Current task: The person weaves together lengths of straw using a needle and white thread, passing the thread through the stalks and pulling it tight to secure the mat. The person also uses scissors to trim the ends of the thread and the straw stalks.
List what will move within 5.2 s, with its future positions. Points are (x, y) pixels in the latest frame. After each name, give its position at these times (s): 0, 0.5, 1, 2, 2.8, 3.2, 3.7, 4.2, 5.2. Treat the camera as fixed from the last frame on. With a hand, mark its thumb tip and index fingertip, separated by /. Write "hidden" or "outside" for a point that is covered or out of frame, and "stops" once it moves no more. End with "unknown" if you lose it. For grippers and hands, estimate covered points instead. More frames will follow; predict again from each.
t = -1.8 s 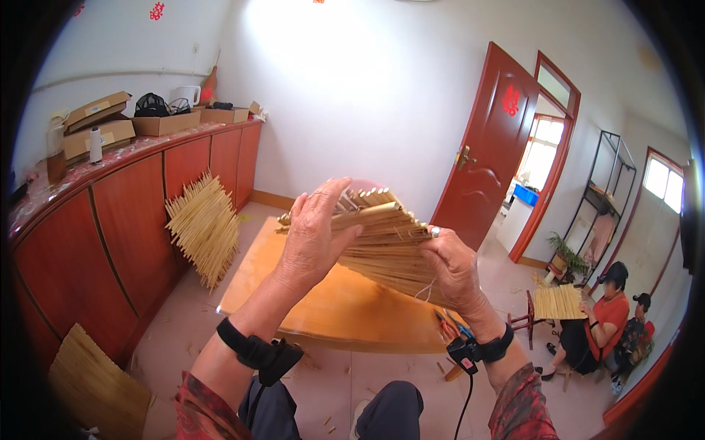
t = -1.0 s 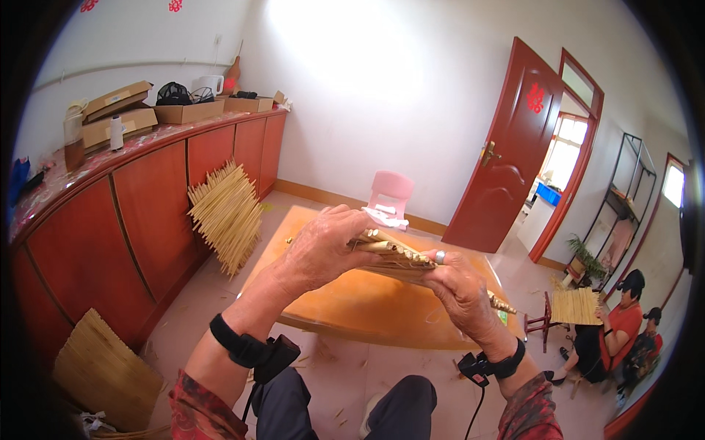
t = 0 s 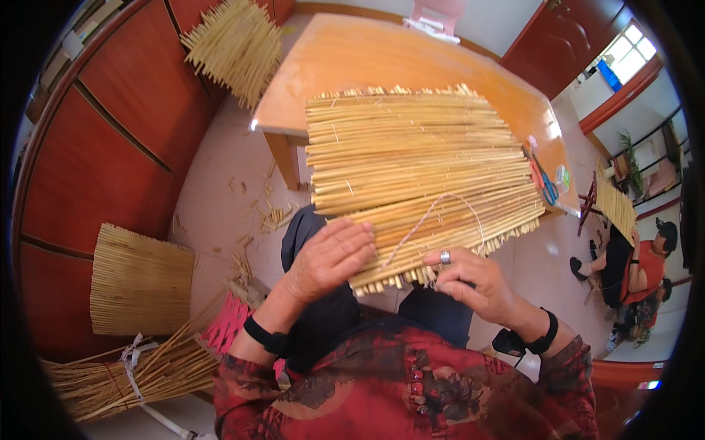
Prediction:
woven straw mat: (419, 176) (411, 175) (405, 175) stops
white thread with needle: (441, 199) (441, 199) (441, 199) (441, 199) (425, 212) stops
left hand: (361, 257)/(371, 246) (327, 290)/(320, 266) (351, 286)/(355, 279) (344, 281)/(355, 284) (347, 279)/(352, 282) (354, 280)/(357, 280) (355, 279)/(359, 277) (356, 277)/(360, 276) (362, 277)/(364, 273)
right hand: (442, 290)/(441, 286) (399, 280)/(399, 274) (393, 268)/(392, 262) (391, 269)/(391, 264) (389, 277)/(386, 271) (389, 277)/(388, 271) (392, 280)/(386, 274) (394, 279)/(385, 274) (391, 285)/(388, 280)

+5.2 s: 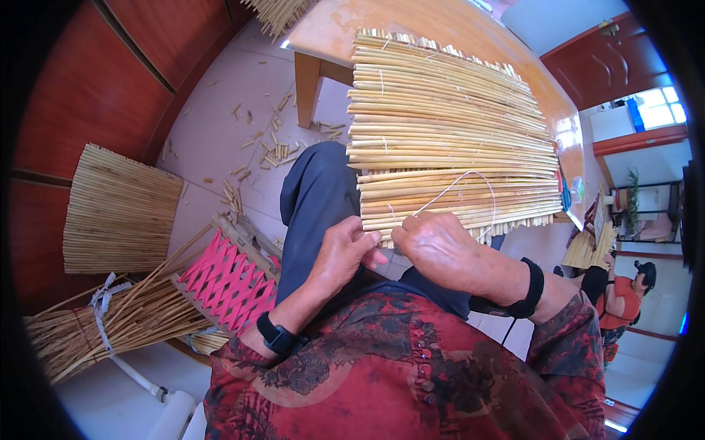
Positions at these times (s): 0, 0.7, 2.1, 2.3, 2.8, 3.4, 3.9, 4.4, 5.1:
woven straw mat: (449, 134) (453, 134) (448, 131) (449, 132) (455, 130) (458, 136) (453, 136) (460, 142) (477, 144)
white thread with needle: (458, 178) (461, 177) (459, 176) (461, 176) (466, 174) (467, 175) (464, 176) (464, 173) (471, 166)
left hand: (379, 232)/(380, 228) (382, 230)/(384, 227) (383, 231)/(381, 232) (383, 230)/(383, 231) (383, 235)/(386, 231) (384, 233)/(383, 234) (382, 230)/(383, 231) (376, 226)/(374, 233) (366, 211)/(394, 192)
right hand: (411, 247)/(409, 241) (430, 245)/(426, 240) (407, 246)/(409, 240) (399, 247)/(400, 242) (400, 249)/(403, 244) (392, 250)/(395, 242) (381, 253)/(391, 216) (392, 248)/(388, 223) (459, 240)/(445, 232)

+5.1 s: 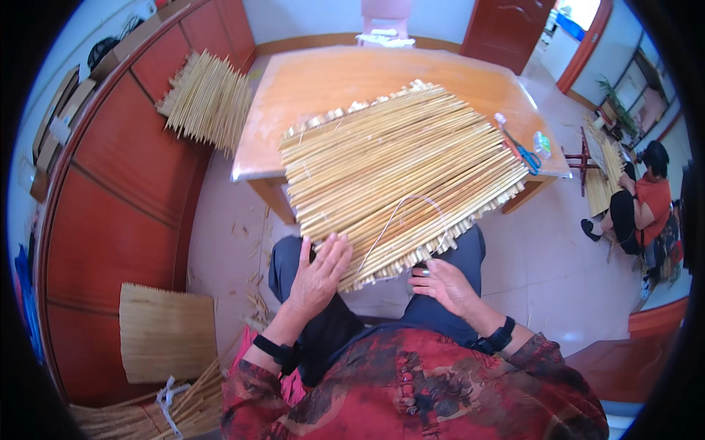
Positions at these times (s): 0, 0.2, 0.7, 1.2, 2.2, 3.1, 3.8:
woven straw mat: (399, 178) (399, 178) (418, 140) (406, 83) (384, 173) (406, 159) (390, 167)
orange-handled pliers: (513, 148) (513, 148) (513, 148) (513, 148) (513, 148) (513, 148) (481, 147)
left hand: (336, 278)/(347, 254) (341, 276)/(350, 254) (359, 241)/(359, 219) (291, 200)/(277, 178) (329, 243)/(326, 233) (338, 281)/(349, 280) (340, 286)/(348, 286)
right hand: (429, 263)/(418, 263) (431, 250)/(419, 245) (502, 192)/(472, 150) (440, 196)/(427, 165) (449, 247)/(452, 229) (497, 199)/(497, 188) (500, 155)/(499, 157)

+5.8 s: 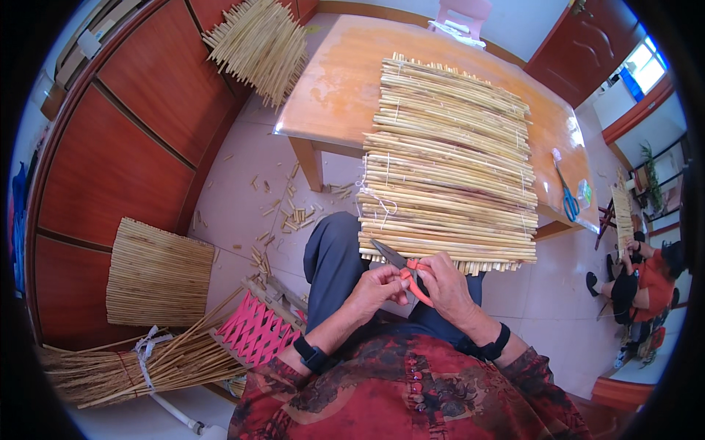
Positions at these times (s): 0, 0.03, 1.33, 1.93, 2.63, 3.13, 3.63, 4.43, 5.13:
woven straw mat: (452, 167) (452, 167) (452, 167) (454, 168) (451, 162) (460, 163) (479, 163) (478, 162) (466, 165)
white thread with needle: (378, 203) (378, 203) (378, 203) (380, 208) (376, 224) (391, 223) (384, 222) (386, 237) (403, 265)
orange-handled pliers: (403, 267) (403, 267) (405, 258) (406, 253) (419, 252) (438, 238) (491, 230) (542, 178) (552, 183)
left hand: (406, 282)/(409, 279) (405, 282)/(408, 279) (403, 275)/(407, 275) (363, 234)/(385, 236) (360, 231)/(384, 231) (367, 237)/(361, 215) (364, 234)/(371, 239) (378, 263)/(386, 264) (424, 292)/(428, 287)
right hand: (423, 274)/(424, 265) (423, 273)/(424, 264) (420, 281)/(422, 252) (421, 270)/(421, 248) (427, 251)/(428, 232) (445, 258)/(447, 241) (494, 242)/(494, 229) (541, 184)/(549, 181) (440, 267)/(433, 270)

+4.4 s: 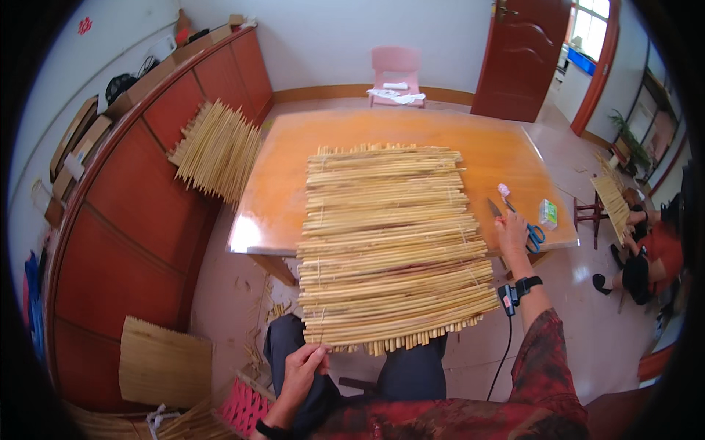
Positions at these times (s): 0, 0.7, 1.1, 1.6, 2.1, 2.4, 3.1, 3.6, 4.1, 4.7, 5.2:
woven straw mat: (391, 244) (368, 256) (389, 249) (399, 245) (402, 249) (402, 249) (399, 247) (386, 246) (389, 246) stops
white thread with needle: (321, 328) (332, 347) (357, 344) (335, 307) (345, 322) (338, 316) (324, 325) (334, 344) (371, 326) (353, 320) (364, 324)
left hand: (322, 349)/(331, 348) (363, 369)/(368, 364) (328, 342)/(326, 337) (315, 326)/(316, 325) (345, 358)/(349, 357) (331, 352)/(332, 347) (335, 354)/(334, 346) (333, 353)/(331, 349) (330, 336)/(329, 332) (289, 310)/(297, 307) (314, 274)/(316, 279)
right hand: (497, 225)/(506, 218) (364, 350)/(363, 352) (394, 316)/(386, 321) (366, 291)/(363, 294) (357, 301)/(358, 298) (357, 302)/(358, 299) (336, 335)/(338, 335) (345, 320)/(342, 321) (413, 286)/(401, 288) (394, 301)/(394, 301) (399, 301)/(399, 298)

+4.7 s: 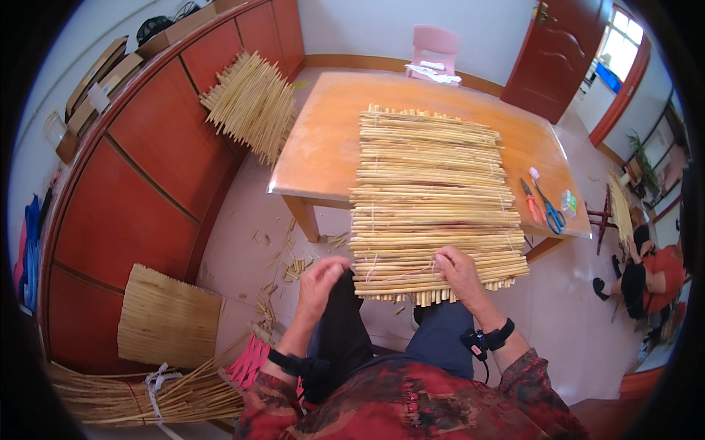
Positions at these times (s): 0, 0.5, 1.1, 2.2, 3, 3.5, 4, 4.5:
woven straw mat: (434, 203) (434, 203) (434, 203) (434, 203) (451, 203) (426, 210) (432, 199) (436, 199)
white thread with needle: (397, 274) (403, 280) (399, 281) (385, 277) (457, 247) (449, 232) (447, 236) (446, 238)
left hand: (335, 257)/(343, 256) (358, 225)/(358, 231) (355, 223)/(350, 227) (290, 263)/(291, 264) (357, 283)/(362, 272) (355, 277)/(364, 272) (363, 274)/(373, 269) (364, 274)/(374, 271)
right hand: (440, 257)/(438, 259) (442, 260)/(442, 257) (441, 263)/(441, 261) (439, 255)/(438, 253) (489, 180)/(484, 181) (398, 251)/(397, 242) (386, 276)/(388, 270) (380, 278)/(384, 277)

